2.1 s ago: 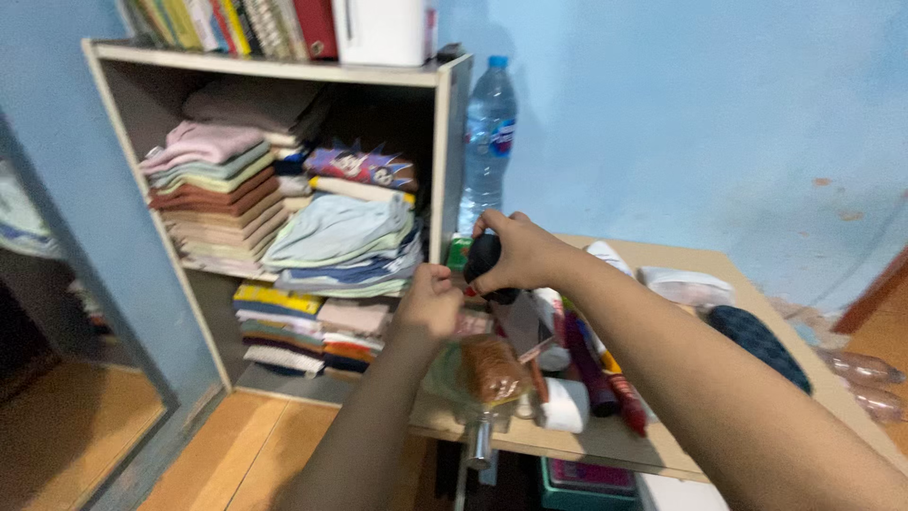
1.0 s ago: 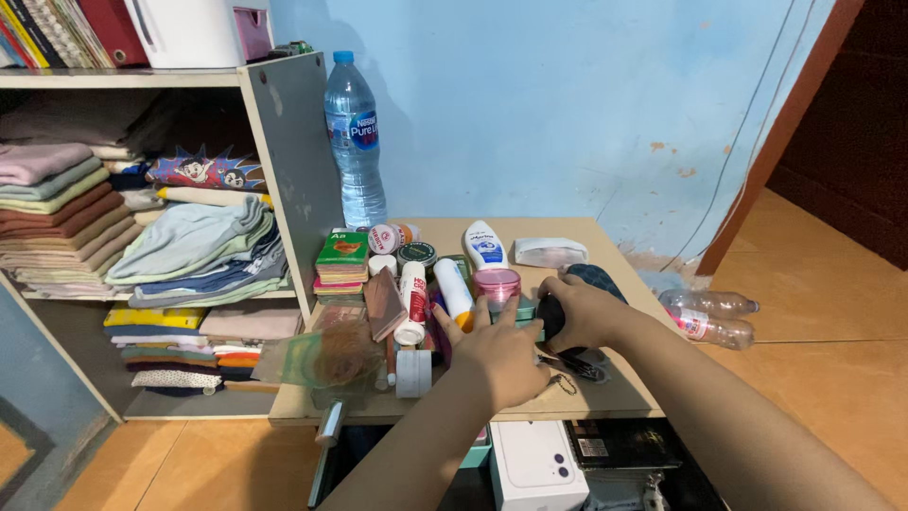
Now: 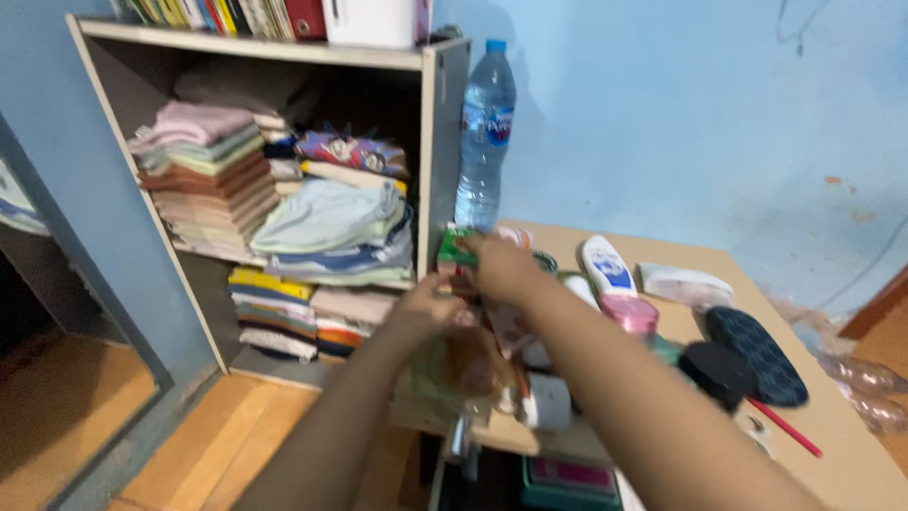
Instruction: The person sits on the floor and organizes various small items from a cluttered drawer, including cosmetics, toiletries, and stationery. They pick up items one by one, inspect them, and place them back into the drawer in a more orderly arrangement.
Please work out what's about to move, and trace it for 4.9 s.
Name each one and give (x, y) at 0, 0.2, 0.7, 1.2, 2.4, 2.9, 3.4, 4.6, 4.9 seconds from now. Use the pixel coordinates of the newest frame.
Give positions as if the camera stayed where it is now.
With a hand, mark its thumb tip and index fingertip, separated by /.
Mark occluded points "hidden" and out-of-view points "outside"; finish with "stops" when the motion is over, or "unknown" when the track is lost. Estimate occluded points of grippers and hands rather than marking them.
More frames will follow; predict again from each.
green alphabet flashcard deck: (457, 247) (459, 257) (463, 243) (540, 297) outside outside outside (496, 505) (498, 484)
left hand: (462, 303)/(449, 277) (466, 306)/(458, 279) (465, 296)/(452, 266) (529, 285)/(531, 270) outside outside outside (484, 484)/(481, 469) (479, 483)/(475, 470)
right hand: (469, 272)/(463, 241) (463, 283)/(455, 253) (489, 255)/(481, 252) (610, 361)/(599, 321) outside outside outside outside outside

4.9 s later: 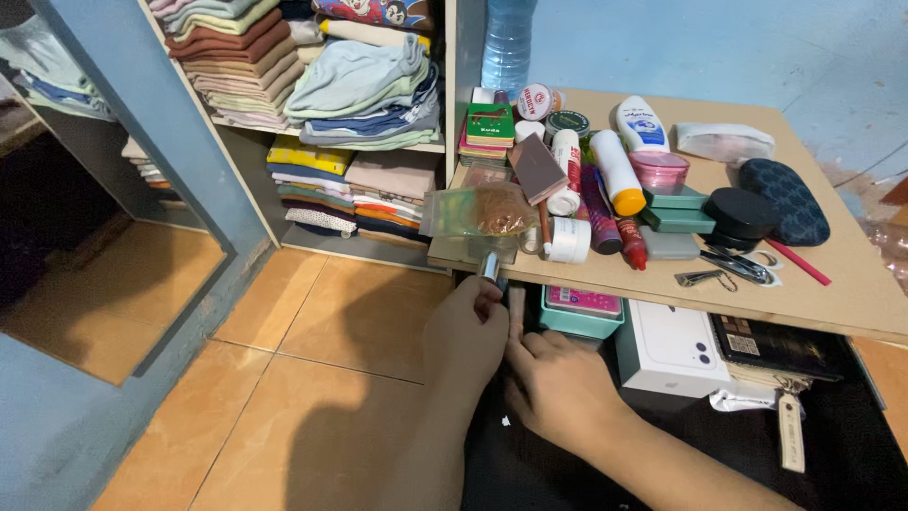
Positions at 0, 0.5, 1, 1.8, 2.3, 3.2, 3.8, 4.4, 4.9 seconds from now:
pink flashcard deck with ship picture: (484, 152) (484, 152) (484, 152) (484, 152) (484, 152) (484, 152) hidden hidden (482, 115)
green flashcard deck with dinosaur picture: (490, 122) (490, 122) (490, 122) (490, 122) (490, 122) (490, 122) (490, 122) (476, 121) (495, 94)
flat mauve makeup palette: (536, 169) (536, 169) (536, 169) (536, 169) (536, 169) (534, 164) (491, 132) stops
left hand: (498, 306)/(494, 297) (500, 309)/(495, 303) (502, 309)/(495, 305) (515, 335)/(503, 288) (509, 349)/(503, 309) (506, 188)/(503, 157) (465, 153)/(450, 149) (463, 147)/(464, 146) (473, 118)/(470, 128)
right hand: (516, 390)/(516, 347) (527, 334)/(515, 294) (523, 384)/(531, 324) (499, 383)/(523, 308) (482, 388)/(510, 304) (549, 151)/(548, 143) (468, 160)/(467, 108) (478, 133)/(485, 119) (495, 107)/(506, 92)

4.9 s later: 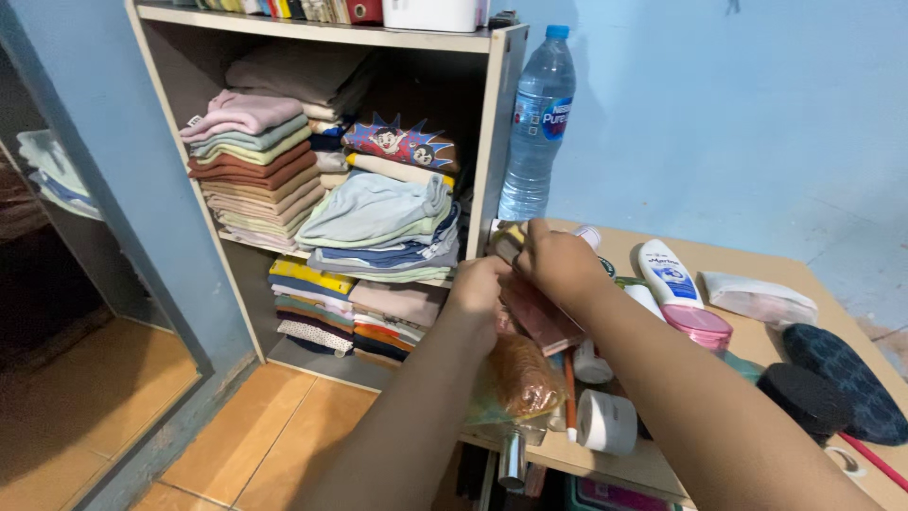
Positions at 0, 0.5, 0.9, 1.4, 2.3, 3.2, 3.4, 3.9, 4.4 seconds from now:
pink flashcard deck with ship picture: (508, 251) (558, 231) (655, 380) outside outside outside outside outside outside
yellow and pink 'Satu' flashcard deck: (515, 237) (595, 212) (676, 333) outside hidden outside stops
flat mauve makeup palette: (542, 315) (535, 306) (546, 322) (512, 295) stops
left hand: (505, 264)/(501, 274) (505, 267)/(511, 272) (530, 280)/(532, 271) outside outside outside outside outside outside
right hand: (526, 252)/(537, 238) (598, 226)/(598, 231) (734, 385)/(701, 383) outside outside outside outside outside outside

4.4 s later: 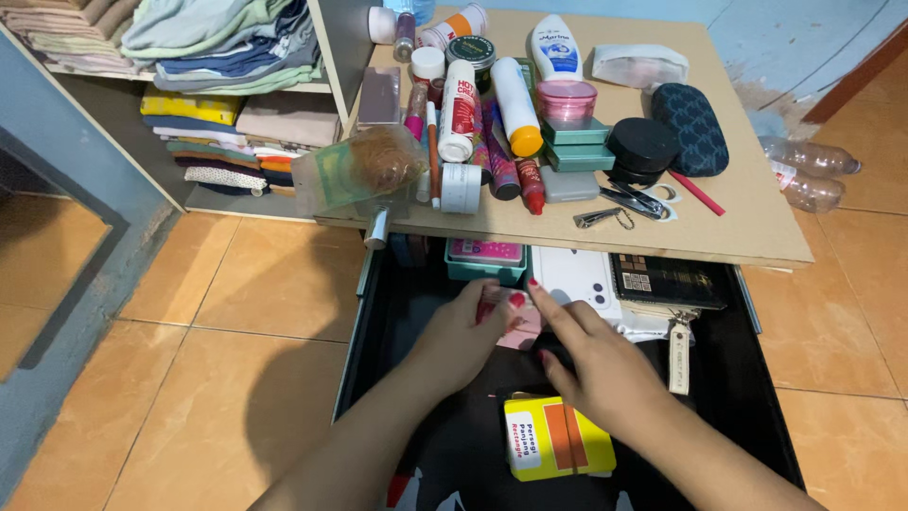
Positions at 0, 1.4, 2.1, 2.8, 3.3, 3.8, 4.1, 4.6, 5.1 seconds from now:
pink flashcard deck with ship picture: (514, 318) (434, 295) (432, 256) (437, 250) stops
yellow and pink 'Satu' flashcard deck: (558, 437) (558, 437) (558, 437) (558, 437) (558, 437) (558, 437) (558, 437) (569, 432) (561, 380)
left hand: (507, 310)/(493, 286) (318, 234)/(344, 220) (342, 231)/(348, 218) (345, 231)/(353, 218) (350, 233)/(358, 220) (364, 231)/(369, 218) (476, 282)/(476, 274) (519, 436)/(521, 398) (540, 418)/(561, 380)
right hand: (545, 367)/(532, 281) (442, 350)/(431, 295) (429, 307)/(414, 274) (423, 341)/(418, 296) (415, 320)/(425, 261) (414, 333)/(407, 281) (527, 389)/(511, 361) (595, 455)/(577, 392) (590, 402)/(582, 377)

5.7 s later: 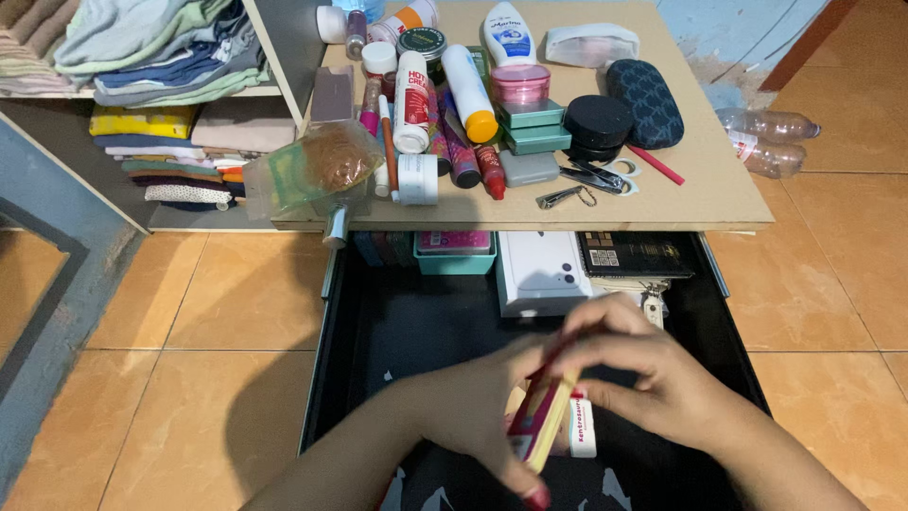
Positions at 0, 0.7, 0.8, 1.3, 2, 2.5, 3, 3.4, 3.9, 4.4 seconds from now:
yellow and pink 'Satu' flashcard deck: (541, 416) (544, 337) (546, 336) (549, 341) (551, 355) (581, 322) (583, 313) (559, 345) (549, 343) (549, 347)
left hand: (540, 506)/(580, 345) (562, 394)/(519, 266) (559, 396)/(525, 268) (571, 405)/(524, 277) (561, 420)/(527, 281) (576, 394)/(546, 255) (561, 383)/(545, 293) (565, 435)/(535, 260) (537, 377)/(525, 282) (546, 371)/(531, 312)
right hand: (577, 400)/(559, 372) (549, 349)/(539, 323) (564, 362)/(569, 289) (551, 352)/(543, 341) (556, 349)/(573, 370) (627, 298)/(578, 302) (602, 321)/(573, 317) (580, 334)/(549, 335) (559, 357)/(543, 322) (547, 376)/(548, 332)

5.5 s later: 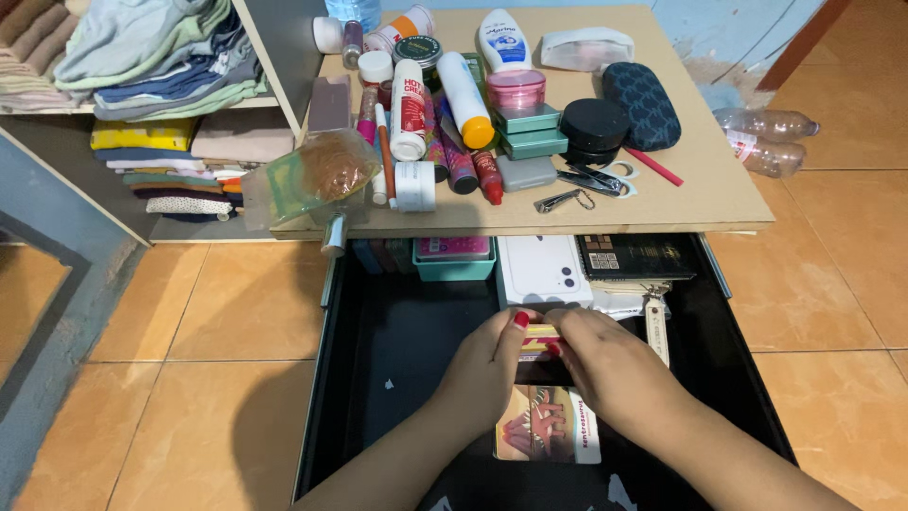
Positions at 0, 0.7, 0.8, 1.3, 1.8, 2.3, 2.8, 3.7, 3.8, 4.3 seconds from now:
yellow and pink 'Satu' flashcard deck: (538, 341) (529, 349) (527, 357) (498, 310) (425, 317) (402, 290) (394, 268) (401, 265) (396, 265) (396, 254)
left hand: (519, 320)/(540, 327) (510, 323)/(518, 323) (479, 303)/(484, 299) (415, 308)/(421, 267) (415, 311)/(403, 263) (386, 281)/(403, 269) (374, 268)/(402, 268) (365, 272)/(388, 269) (365, 268)/(391, 265) (375, 261)/(406, 261)
right hand: (560, 351)/(550, 319) (551, 365)/(549, 340) (560, 369)/(554, 340) (534, 346)/(514, 303) (454, 387)/(425, 316) (425, 366)/(410, 317) (404, 341)/(404, 315) (407, 297)/(414, 285) (406, 311)/(408, 285) (392, 323)/(398, 258)

